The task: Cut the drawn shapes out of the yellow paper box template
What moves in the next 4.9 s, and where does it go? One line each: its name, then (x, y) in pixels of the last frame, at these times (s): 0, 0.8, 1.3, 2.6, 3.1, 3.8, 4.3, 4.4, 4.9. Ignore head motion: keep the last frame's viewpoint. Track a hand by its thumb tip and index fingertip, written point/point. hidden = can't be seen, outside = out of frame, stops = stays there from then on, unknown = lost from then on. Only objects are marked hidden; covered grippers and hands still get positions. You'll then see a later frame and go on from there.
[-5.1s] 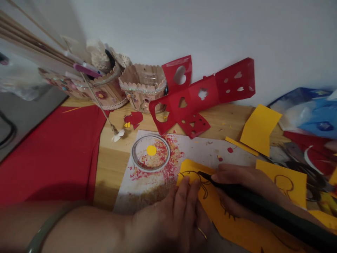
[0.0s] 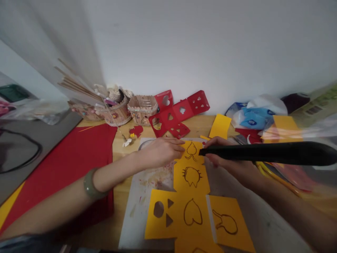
yellow paper box template: (192, 200) (192, 191) (192, 189) (191, 186) (192, 188) (191, 186) (194, 189) (193, 191) (196, 195)
black craft knife: (269, 153) (233, 161) (228, 158) (221, 167) (223, 168) (231, 155) (284, 124) (243, 124) (215, 140)
left hand: (178, 157)/(182, 158) (185, 164)/(190, 159) (186, 167)/(193, 159) (186, 164)/(192, 158) (185, 168)/(192, 158) (182, 159)/(185, 159) (183, 146)/(189, 142) (185, 145)/(190, 135) (186, 149)/(187, 145)
right hand: (206, 153)/(205, 149) (199, 154)/(199, 153) (199, 152)/(199, 151) (197, 156)/(198, 155) (199, 158)/(199, 157) (200, 152)/(201, 151) (221, 136)/(228, 147) (219, 136)/(231, 150) (214, 142)/(226, 144)

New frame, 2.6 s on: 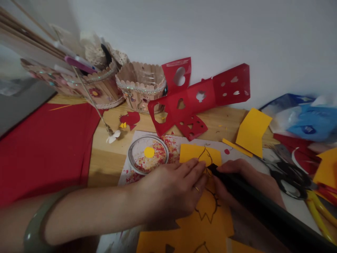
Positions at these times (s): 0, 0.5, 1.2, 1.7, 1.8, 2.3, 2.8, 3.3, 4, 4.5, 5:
yellow paper box template: (204, 228) (205, 228) (205, 232) (212, 246) (207, 237) outside hidden hidden (316, 97) (246, 92) (267, 82)
black craft knife: (269, 214) (272, 216) (309, 207) hidden outside (255, 155) (336, 217) hidden hidden (329, 189) (329, 189)
left hand: (199, 186)/(208, 174) (196, 191)/(207, 174) (194, 179)/(196, 174) (200, 161)/(209, 153) (202, 158)/(211, 140) (207, 170)/(209, 162) (183, 92)/(181, 79) (284, 226)/(248, 179) (263, 220)/(244, 192) (238, 182)/(231, 174) (273, 220)/(246, 194)
right hand: (217, 174)/(220, 174) (218, 177)/(220, 176) (224, 170)/(226, 170) (280, 156)/(284, 176) (271, 154)/(281, 178) (248, 155)/(262, 159) (323, 186)/(292, 151) (280, 213)/(233, 167) (251, 196)/(227, 175) (294, 179)/(296, 169) (240, 200)/(239, 210)

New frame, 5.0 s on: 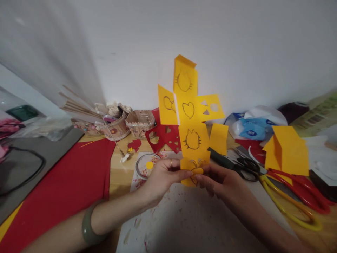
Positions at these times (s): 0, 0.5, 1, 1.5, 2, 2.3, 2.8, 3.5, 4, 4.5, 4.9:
yellow paper box template: (190, 119) (193, 123) (187, 128) (179, 137) (180, 142) (180, 142) (183, 139) (185, 139) (184, 140) (188, 143) (184, 149)
yellow heart-shaped cutout with leaves: hidden hidden hidden (202, 189) (205, 197) (202, 192) (201, 180) (200, 176) (199, 179) (202, 184) (199, 192)
left hand: (197, 172)/(196, 170) (197, 172)/(196, 174) (197, 174)/(198, 169) (199, 182)/(197, 186) (204, 190)/(195, 192) (204, 187)/(194, 188) (199, 195)/(200, 186) (200, 194)/(200, 196) (203, 200)/(202, 202) (202, 213)/(203, 203) (197, 184)/(200, 180)
right hand: (193, 173)/(199, 183) (195, 175)/(204, 189) (196, 176)/(201, 186) (193, 185)/(202, 194) (196, 190)/(206, 198) (193, 186)/(203, 196) (194, 174)/(204, 184) (194, 179)/(204, 193) (193, 179)/(196, 191) (196, 184)/(201, 197) (195, 187)/(204, 202)

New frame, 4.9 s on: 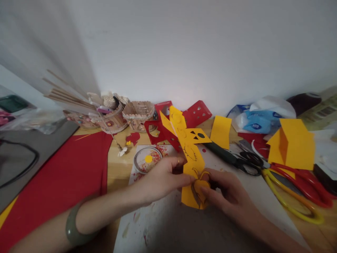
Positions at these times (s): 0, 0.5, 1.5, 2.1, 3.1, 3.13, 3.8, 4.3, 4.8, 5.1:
yellow heart-shaped cutout with leaves: (202, 188) (204, 192) (230, 153) (207, 187) (211, 177) (210, 176) (202, 173) (134, 143) (130, 136) (128, 138)
left hand: (200, 180)/(203, 176) (200, 185)/(204, 181) (175, 166)/(183, 167) (180, 201)/(193, 194) (173, 161)/(179, 157) (173, 159)/(178, 155) (204, 175)/(194, 168) (133, 141)/(132, 144) (126, 136)/(123, 133) (126, 132)/(124, 129)
right hand: (198, 183)/(207, 198) (200, 184)/(211, 202) (227, 149)/(237, 162) (203, 186)/(203, 191) (204, 171)/(211, 179) (203, 171)/(211, 179) (204, 170)/(206, 174) (200, 167)/(206, 177) (199, 167)/(207, 178) (199, 168)/(208, 180)

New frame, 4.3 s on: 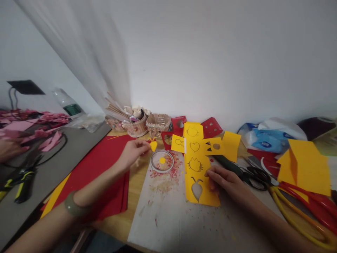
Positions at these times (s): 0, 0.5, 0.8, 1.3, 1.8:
yellow heart-shaped cutout with leaves: (153, 145) (149, 141) stops
left hand: (153, 144)/(151, 147) (146, 140)/(143, 138) (147, 137)/(144, 135) (164, 143)/(163, 146) (187, 165)/(184, 160)
right hand: (205, 170)/(211, 182) (204, 170)/(211, 183) (204, 170)/(212, 184) (218, 162)/(219, 166) (209, 173)/(209, 166)

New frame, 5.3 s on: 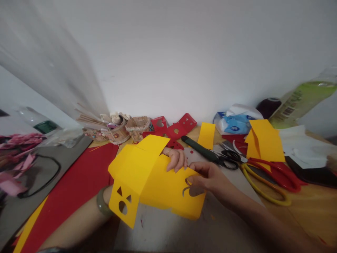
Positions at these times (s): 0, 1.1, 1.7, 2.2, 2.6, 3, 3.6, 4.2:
yellow paper box template: (150, 177) (153, 134) (170, 153) (180, 169) (176, 171) (175, 171) (183, 167) (184, 165)
black craft knife: (203, 151) (203, 151) (203, 151) (203, 151) (203, 151) (190, 149) (204, 142) (172, 147)
right hand: (184, 180)/(187, 179) (206, 144)/(203, 147) (252, 126)/(255, 124) (216, 143)/(214, 143) (205, 148)/(210, 155) (200, 151)/(210, 154) (225, 141)/(229, 136) (192, 159)/(198, 150)

